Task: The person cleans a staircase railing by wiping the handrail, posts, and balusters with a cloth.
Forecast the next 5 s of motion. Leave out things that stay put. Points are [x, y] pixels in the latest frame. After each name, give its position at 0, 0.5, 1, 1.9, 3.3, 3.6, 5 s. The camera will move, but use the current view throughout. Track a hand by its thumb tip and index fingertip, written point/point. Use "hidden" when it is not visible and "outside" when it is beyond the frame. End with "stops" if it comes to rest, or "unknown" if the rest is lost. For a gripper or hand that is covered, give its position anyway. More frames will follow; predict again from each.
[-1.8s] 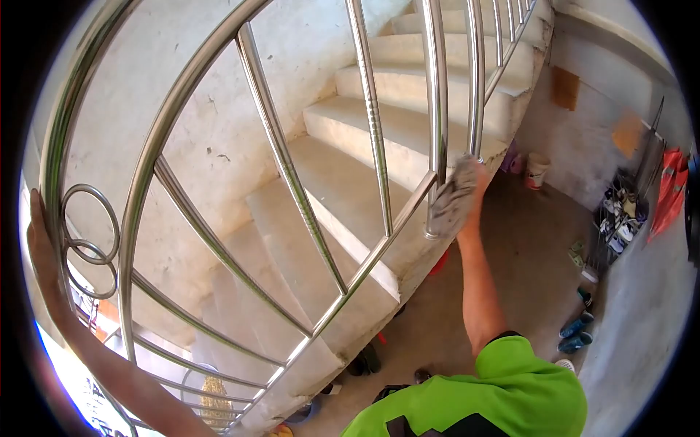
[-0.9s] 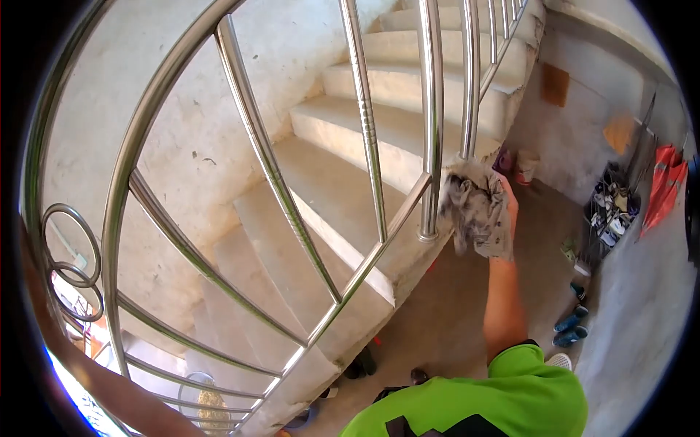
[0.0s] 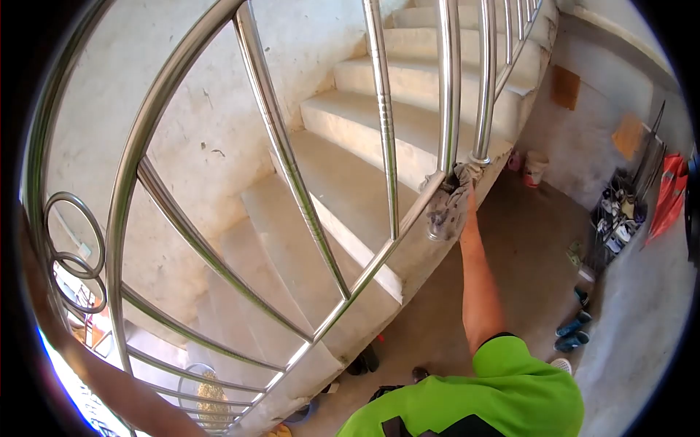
gray cleaning cloth: [451, 201] [473, 218] [450, 70] outside [537, 168] [524, 234] [461, 37]
right hand: [468, 172]/[447, 169] [488, 194]/[470, 188] [470, 39]/[462, 30] outside [526, 133]/[518, 136] [528, 243]/[517, 219] [537, 311]/[535, 312]

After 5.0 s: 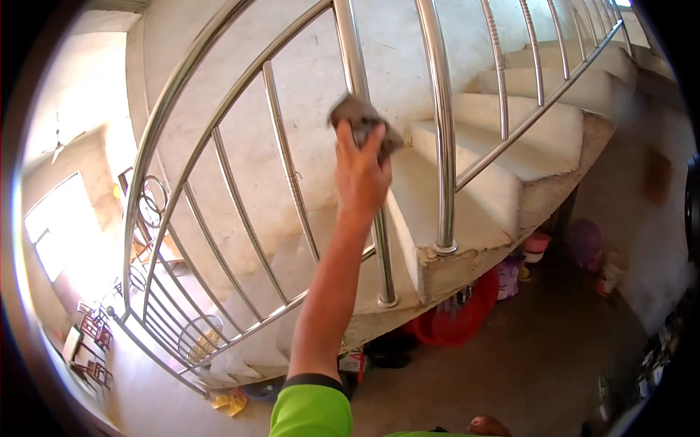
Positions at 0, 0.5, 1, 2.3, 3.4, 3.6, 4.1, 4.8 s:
gray cleaning cloth: [363, 122] [360, 90] [357, 59] [254, 66] [301, 236] [271, 176] [219, 119] [228, 161]

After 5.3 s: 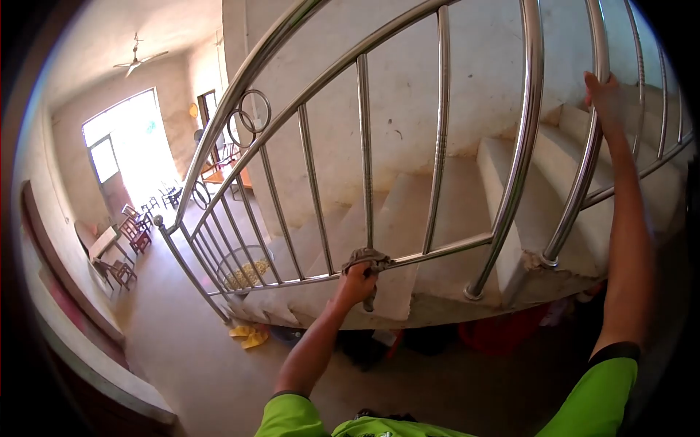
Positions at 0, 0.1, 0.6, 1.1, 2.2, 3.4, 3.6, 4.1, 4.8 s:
gray cleaning cloth: [366, 264] [368, 260] [384, 24] outside outside outside outside [536, 117] [516, 59]
left hand: [377, 272]/[374, 266] [378, 266]/[376, 259] [423, 39]/[416, 29] outside outside outside outside [550, 141]/[563, 121] outside/[534, 10]

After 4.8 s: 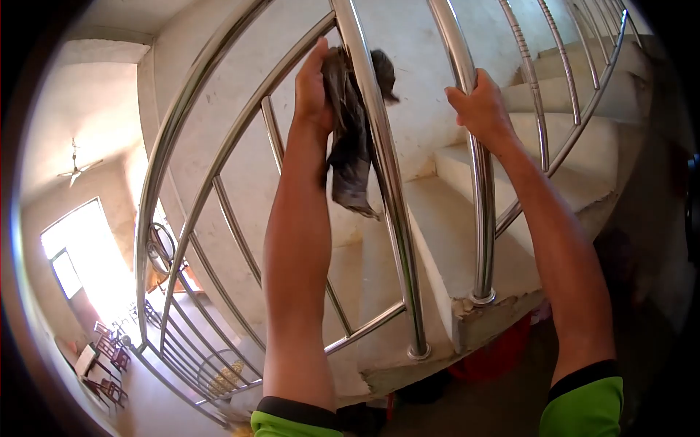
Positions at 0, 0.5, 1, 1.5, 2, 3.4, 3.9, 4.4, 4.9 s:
gray cleaning cloth: [352, 120] [404, 216] [407, 307] [401, 338] [416, 291] [401, 209] [353, 63] [362, 84] [258, 164]
left hand: [325, 42]/[356, 51] [358, 155]/[396, 163] [407, 273]/[402, 265] [437, 336]/[408, 323] [414, 220]/[389, 210] [427, 224]/[415, 202] [371, 6]/[350, 1] [365, 15]/[349, 23] [235, 132]/[228, 137]

